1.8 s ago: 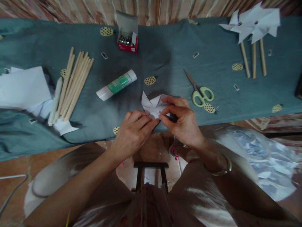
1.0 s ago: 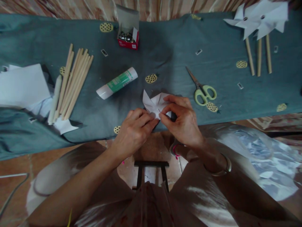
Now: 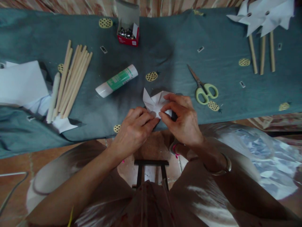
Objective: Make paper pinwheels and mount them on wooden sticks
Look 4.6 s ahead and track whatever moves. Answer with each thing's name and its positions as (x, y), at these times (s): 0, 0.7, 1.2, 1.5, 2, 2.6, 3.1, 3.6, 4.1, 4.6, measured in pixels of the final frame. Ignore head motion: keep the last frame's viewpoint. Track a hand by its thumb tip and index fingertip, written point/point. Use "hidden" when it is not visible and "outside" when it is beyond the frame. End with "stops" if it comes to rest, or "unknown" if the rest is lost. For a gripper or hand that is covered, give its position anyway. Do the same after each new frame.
white paper pinwheel: (156, 105) (155, 105) (155, 104) (155, 104) (159, 105) (160, 107) stops
left hand: (156, 125)/(160, 121) (157, 125)/(159, 121) (157, 124)/(158, 122) (158, 122)/(158, 120) (151, 116)/(153, 114) (163, 125)/(161, 120) (162, 124)/(160, 124) stops
right hand: (163, 112)/(160, 114) (163, 117)/(155, 112) (162, 116)/(152, 112) (167, 117)/(156, 111) (174, 105)/(170, 93) (177, 107)/(173, 101) (180, 114)/(164, 106) (177, 115)/(162, 111) (175, 114)/(162, 108) (177, 114)/(170, 108)

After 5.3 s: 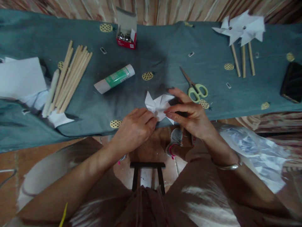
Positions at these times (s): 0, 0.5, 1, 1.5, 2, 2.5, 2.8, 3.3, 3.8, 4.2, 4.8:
white paper pinwheel: (158, 108) (158, 107) (159, 107) (159, 107) (159, 106) (158, 106) (158, 105) (157, 105) (158, 105) (160, 106) (149, 91)
left hand: (155, 123)/(154, 123) (158, 125)/(160, 122) (159, 124)/(161, 122) (159, 124)/(161, 122) (159, 125)/(161, 122) (158, 123)/(161, 121) (158, 124)/(161, 121) (158, 124)/(160, 121) (158, 124)/(161, 122) (158, 121)/(162, 115) (156, 93)/(150, 92)
right hand: (167, 114)/(164, 116) (163, 113)/(160, 114) (162, 113)/(161, 114) (163, 113)/(159, 110) (163, 113)/(156, 112) (165, 117)/(153, 115) (172, 116)/(158, 108) (165, 114)/(156, 113) (171, 114)/(161, 103) (169, 109)/(172, 86) (161, 91)/(174, 60)

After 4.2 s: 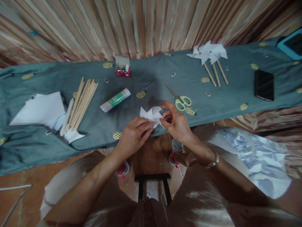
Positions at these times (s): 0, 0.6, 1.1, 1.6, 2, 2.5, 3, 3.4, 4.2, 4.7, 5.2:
white paper pinwheel: (152, 117) (141, 108) (137, 108) (136, 108) (133, 107) (116, 98) (117, 98) (119, 98) (127, 100) (130, 100) (131, 100)
left hand: (152, 129)/(155, 124) (145, 109)/(143, 108) (141, 109)/(138, 108) (138, 110)/(136, 109) (135, 108)/(133, 107) (120, 100)/(120, 97) (118, 100)/(118, 98) (121, 100)/(120, 99) (130, 100)/(129, 100) (134, 103)/(133, 102) (135, 104)/(132, 102)
right hand: (161, 119)/(161, 101) (150, 106)/(157, 84) (140, 105)/(148, 89) (139, 104)/(146, 93) (143, 91)/(147, 87) (120, 96)/(128, 88) (116, 102)/(125, 90) (118, 102)/(127, 91) (123, 99)/(131, 90) (126, 100)/(134, 91) (128, 98)/(135, 92)

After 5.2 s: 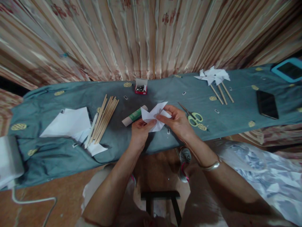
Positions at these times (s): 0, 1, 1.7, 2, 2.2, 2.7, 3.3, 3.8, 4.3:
white paper pinwheel: (155, 117) (155, 117) (140, 114) (139, 114) (138, 115) (138, 115) (135, 114) (143, 116) (160, 117)
left hand: (159, 121)/(155, 118) (156, 118)/(153, 117) (143, 115)/(139, 114) (140, 115)/(138, 114) (139, 116)/(137, 116) (139, 116)/(138, 116) (136, 113)/(135, 113) (145, 115)/(141, 114) (163, 117)/(158, 118)
right hand: (156, 117)/(158, 110) (155, 121)/(157, 111) (156, 105)/(158, 109) (143, 87)/(141, 90) (139, 88)/(138, 91) (139, 88)/(138, 91) (141, 87)/(140, 91) (170, 125)/(169, 128) (169, 124)/(168, 127)

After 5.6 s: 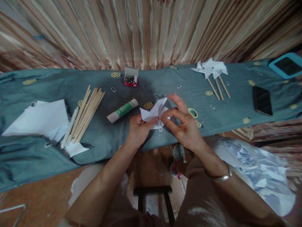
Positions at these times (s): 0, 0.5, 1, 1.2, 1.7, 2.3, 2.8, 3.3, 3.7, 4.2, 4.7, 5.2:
right hand: (163, 118)/(162, 121) (162, 119)/(161, 121) (162, 120)/(162, 121) (162, 119)/(161, 121) (163, 119)/(162, 120) (161, 118)/(162, 118) (160, 120)/(160, 107) (159, 120)/(162, 105) (158, 119)/(161, 106) stops

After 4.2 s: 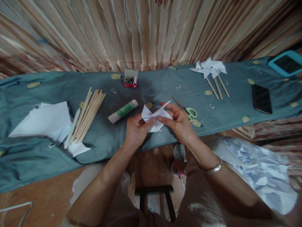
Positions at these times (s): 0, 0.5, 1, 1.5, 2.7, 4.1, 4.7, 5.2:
white paper pinwheel: (156, 117) (156, 116) (155, 116) (153, 116) (152, 111) (165, 113) (163, 148) (161, 149)
metal thumbtack: (157, 118) (157, 117) (156, 118) (154, 118) (152, 112) (165, 113) (165, 148) hidden
wooden stick: hidden hidden hidden hidden hidden (117, 115) (151, 152) (152, 153)
left hand: (161, 118)/(155, 116) (159, 118)/(154, 116) (157, 117)/(153, 116) (155, 118)/(150, 114) (95, 113)/(96, 111) (118, 119)/(116, 118) (154, 154)/(153, 154) (156, 153)/(152, 154)
right hand: (157, 117)/(160, 106) (157, 117)/(160, 106) (156, 118)/(159, 106) (153, 118)/(156, 107) (152, 112)/(153, 104) (165, 114)/(165, 105) (167, 149)/(168, 149) (167, 147)/(160, 142)

